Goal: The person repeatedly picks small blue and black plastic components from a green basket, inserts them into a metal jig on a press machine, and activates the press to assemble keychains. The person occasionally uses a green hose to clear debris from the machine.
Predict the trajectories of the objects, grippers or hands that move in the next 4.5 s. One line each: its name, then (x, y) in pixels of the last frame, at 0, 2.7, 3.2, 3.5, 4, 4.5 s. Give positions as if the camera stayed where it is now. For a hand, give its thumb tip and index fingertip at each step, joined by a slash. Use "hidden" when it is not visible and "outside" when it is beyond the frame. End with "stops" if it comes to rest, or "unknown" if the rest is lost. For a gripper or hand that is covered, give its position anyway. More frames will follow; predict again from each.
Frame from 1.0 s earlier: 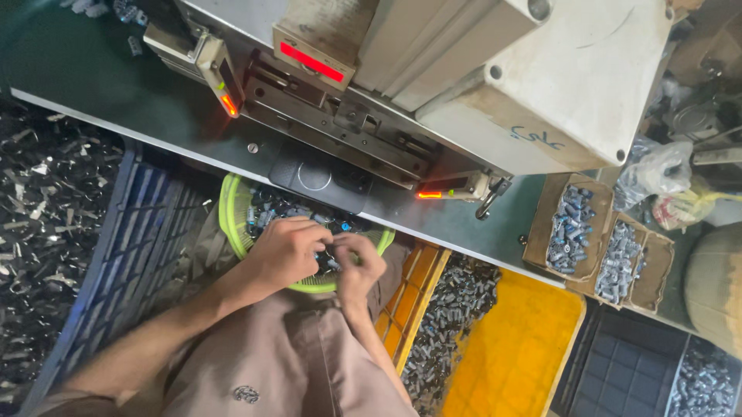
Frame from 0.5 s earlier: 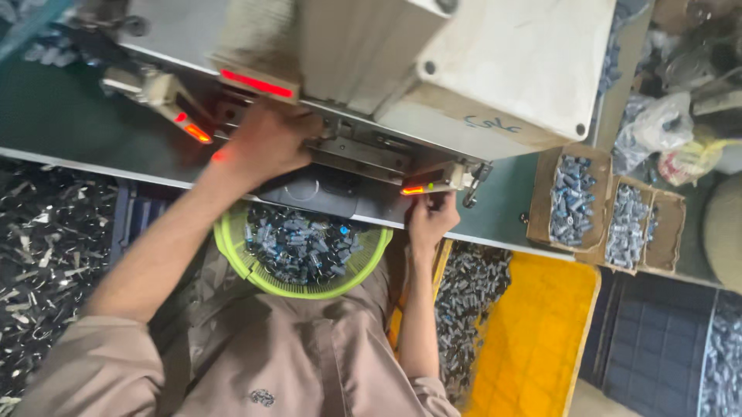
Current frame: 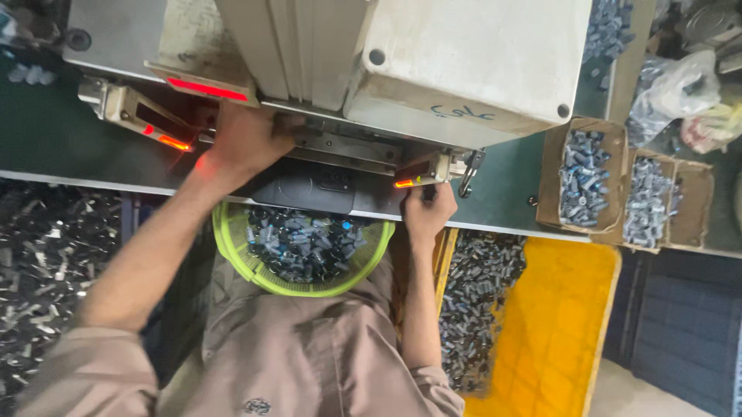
right hand: (419, 168)/(425, 159) (391, 186)/(410, 174) (387, 185)/(406, 167) (387, 187)/(411, 169) (289, 237)/(287, 219) (243, 246)/(240, 245)

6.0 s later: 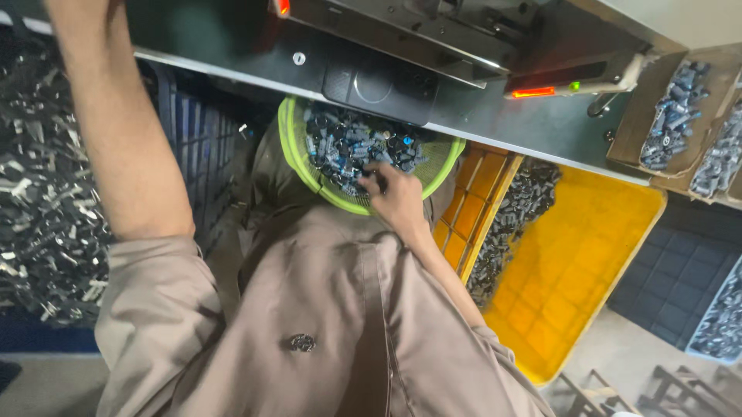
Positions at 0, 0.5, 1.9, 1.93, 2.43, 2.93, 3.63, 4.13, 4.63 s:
small blue plastic component: hidden hidden (441, 82) (453, 61) outside (353, 158) (371, 154) hidden hidden
small black clip: hidden hidden (326, 173) (328, 176) (316, 171) (330, 158) hidden hidden hidden
right hand: (358, 177)/(364, 165) (352, 144)/(350, 128) (441, 79)/(464, 72) (458, 58)/(481, 54) (454, 9)/outside (364, 160)/(372, 153) (376, 153)/(380, 145) unknown

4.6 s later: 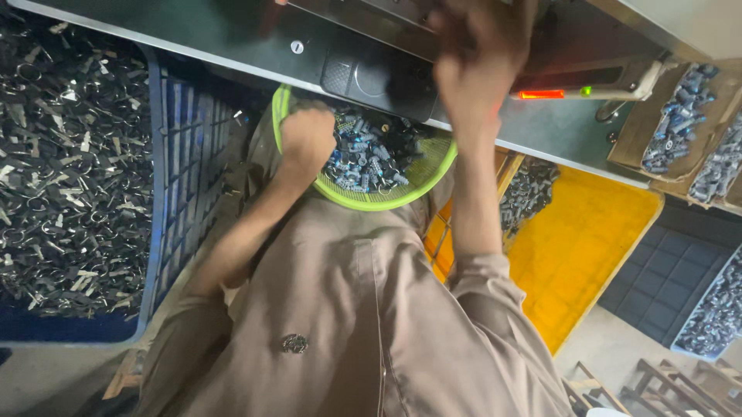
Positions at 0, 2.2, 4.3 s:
left hand: (330, 119)/(325, 107) (315, 173)/(323, 185) (350, 139)/(351, 132)
right hand: (452, 28)/(448, 22) (449, 35)/(436, 10) (424, 59)/(427, 58)

